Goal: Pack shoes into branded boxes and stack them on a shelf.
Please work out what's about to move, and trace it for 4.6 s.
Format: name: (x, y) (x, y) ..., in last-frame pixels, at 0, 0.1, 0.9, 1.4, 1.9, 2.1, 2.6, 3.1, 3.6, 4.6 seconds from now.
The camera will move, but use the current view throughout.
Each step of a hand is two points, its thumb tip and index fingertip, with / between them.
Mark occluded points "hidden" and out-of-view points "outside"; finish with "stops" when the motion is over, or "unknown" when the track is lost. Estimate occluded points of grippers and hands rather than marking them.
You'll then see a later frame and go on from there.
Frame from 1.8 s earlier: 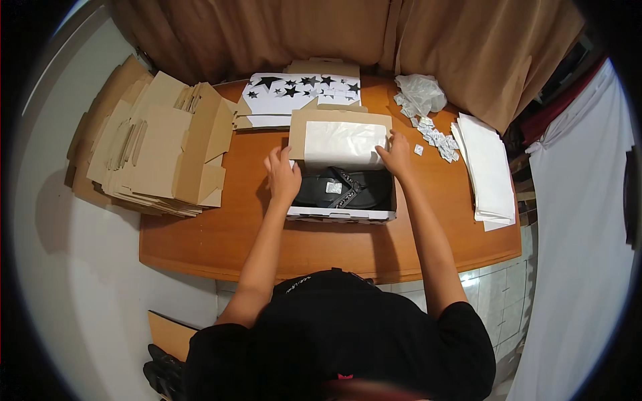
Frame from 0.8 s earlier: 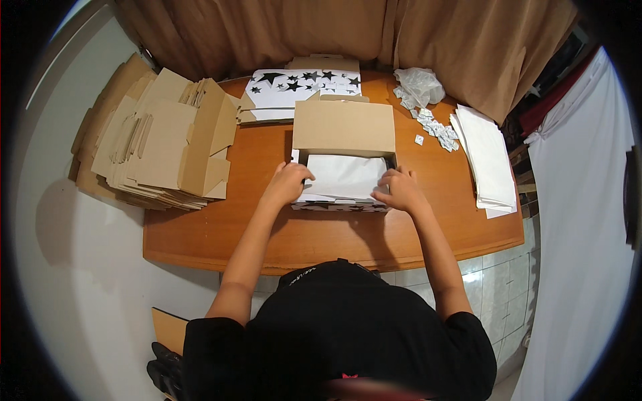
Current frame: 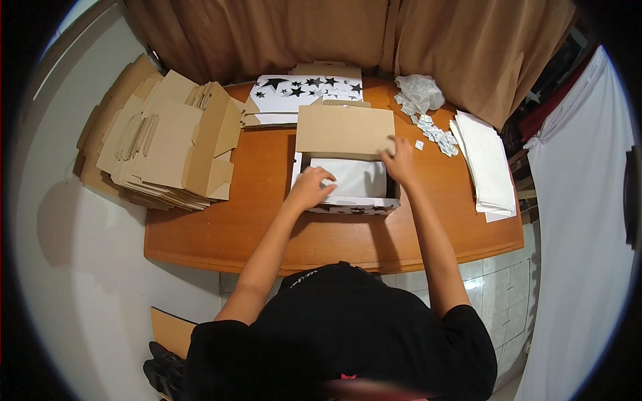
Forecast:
left hand: (335, 190)/(332, 182) (323, 181)/(322, 174) (309, 202)/(304, 192) (337, 229)/(337, 210) (332, 229)/(339, 210) (330, 228)/(339, 209) (335, 226)/(340, 204) (336, 213)/(337, 197) (337, 207)/(338, 195) (338, 207)/(342, 196)
right hand: (378, 153)/(387, 141) (388, 140)/(400, 133) (404, 164)/(400, 158) (376, 202)/(385, 186) (374, 203)/(378, 190) (374, 202)/(378, 190) (375, 201)/(379, 190) (357, 209)/(360, 200) (351, 206)/(349, 200) (350, 196)/(356, 184)

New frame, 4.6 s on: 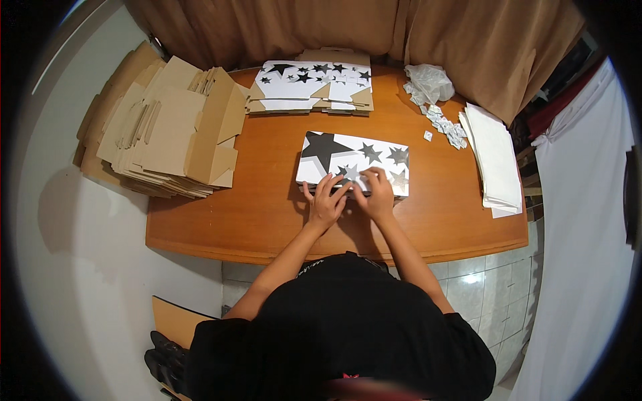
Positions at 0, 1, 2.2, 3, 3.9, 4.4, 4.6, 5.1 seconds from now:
star-patterned shoe box with sandals: (354, 165) (316, 195) (200, 399) outside hidden hidden hidden hidden
left hand: (344, 196)/(348, 185) (310, 224)/(298, 213) outside outside unknown
right hand: (356, 186)/(363, 173) (343, 214)/(338, 203) (251, 396)/(205, 388) (189, 399)/(156, 387) unknown

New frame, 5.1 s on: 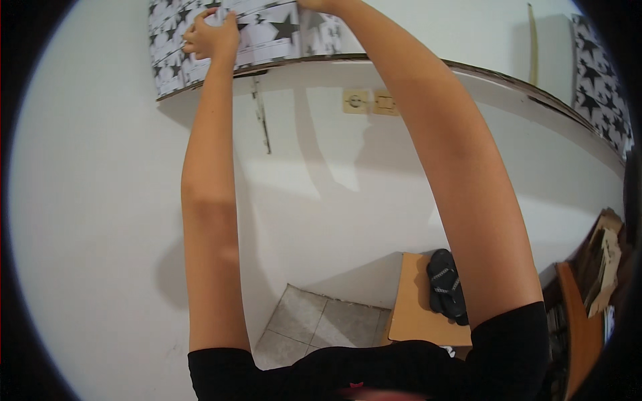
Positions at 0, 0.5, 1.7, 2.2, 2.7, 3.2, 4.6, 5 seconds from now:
left hand: (235, 11)/(212, 11) outside unknown
right hand: outside (422, 73)/(400, 33) unknown

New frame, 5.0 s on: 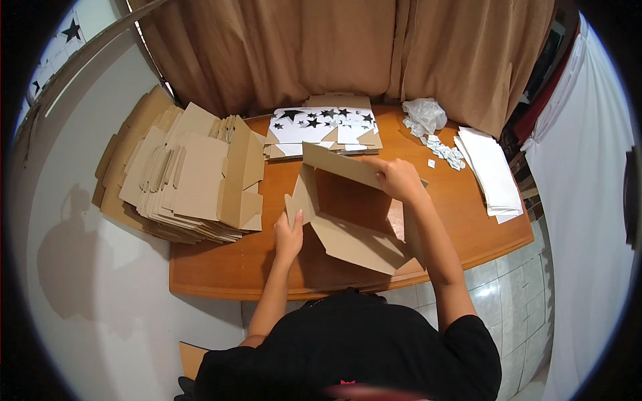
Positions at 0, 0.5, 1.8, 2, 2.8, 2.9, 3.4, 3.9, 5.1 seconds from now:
left hand: (300, 211)/(293, 205) (290, 224)/(291, 220) (307, 236)/(305, 201) (305, 232)/(301, 199) (338, 251)/(318, 207) (339, 258)/(320, 208) (340, 263)/(329, 218) (341, 262)/(330, 214) (343, 238)/(335, 221)
right hand: (380, 172)/(368, 159) (372, 198)/(376, 189) (413, 206)/(422, 187) (406, 213)/(413, 192) (423, 209)/(437, 204) (435, 211)/(438, 214) (392, 217)/(399, 201) (388, 215)/(401, 193) (376, 214)/(388, 184)

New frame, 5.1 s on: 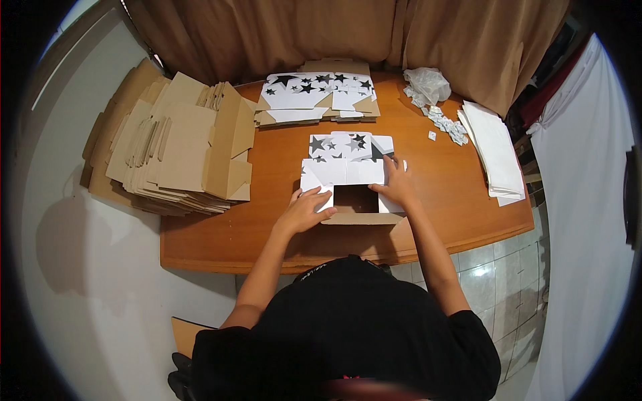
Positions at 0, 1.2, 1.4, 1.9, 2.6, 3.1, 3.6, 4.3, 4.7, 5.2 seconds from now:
star-patterned folding shoe box: (353, 190) (355, 187) (354, 187) (352, 182) (323, 172) (349, 179) (347, 179) (380, 165) (389, 156) (389, 156)
left hand: (335, 212)/(328, 194) (327, 191)/(310, 172) (327, 191)/(310, 171) (318, 197)/(302, 193) (366, 215)/(368, 203) (316, 206)/(304, 188) (307, 199)/(305, 190) (332, 179)/(323, 168) (364, 176)/(361, 162) (460, 183)/(464, 173)
right hand: (373, 188)/(386, 156) (386, 192)/(404, 167) (386, 193)/(405, 168) (393, 187)/(410, 174) (390, 191)/(392, 186) (404, 196)/(402, 194) (386, 204)/(391, 196) (419, 182)/(431, 174) (478, 184)/(486, 178) (489, 184)/(490, 184)

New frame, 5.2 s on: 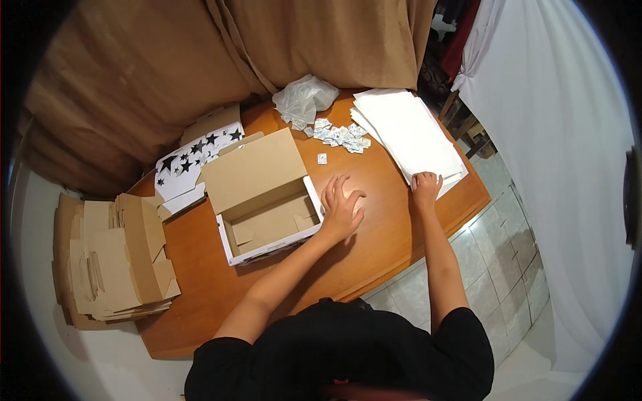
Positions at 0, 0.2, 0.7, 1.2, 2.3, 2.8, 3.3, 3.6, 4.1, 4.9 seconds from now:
star-patterned folding shoe box: (270, 218) (270, 218) (270, 218) (270, 218) (270, 218) (270, 218) (267, 223) (258, 243) (241, 285) (231, 341)
white wrapping paper sheet: (411, 136) (407, 143) (325, 205) (256, 209) (237, 210) (229, 215) (210, 262) stops
left hand: (361, 208)/(361, 197) (363, 189)/(362, 181) (312, 198)/(312, 194) (237, 223)/(238, 217) (291, 230)/(282, 218) (285, 227)/(272, 230) (280, 260)/(275, 246) (271, 274)/(268, 264) (258, 301)/(251, 288) outside
right hand: (414, 178)/(416, 177) (400, 176)/(404, 175) (301, 245)/(301, 241) (274, 223)/(270, 209) (283, 193)/(273, 174) (288, 192)/(278, 171) (301, 199)/(301, 174) (292, 218)/(286, 191) (265, 238)/(250, 218) outside

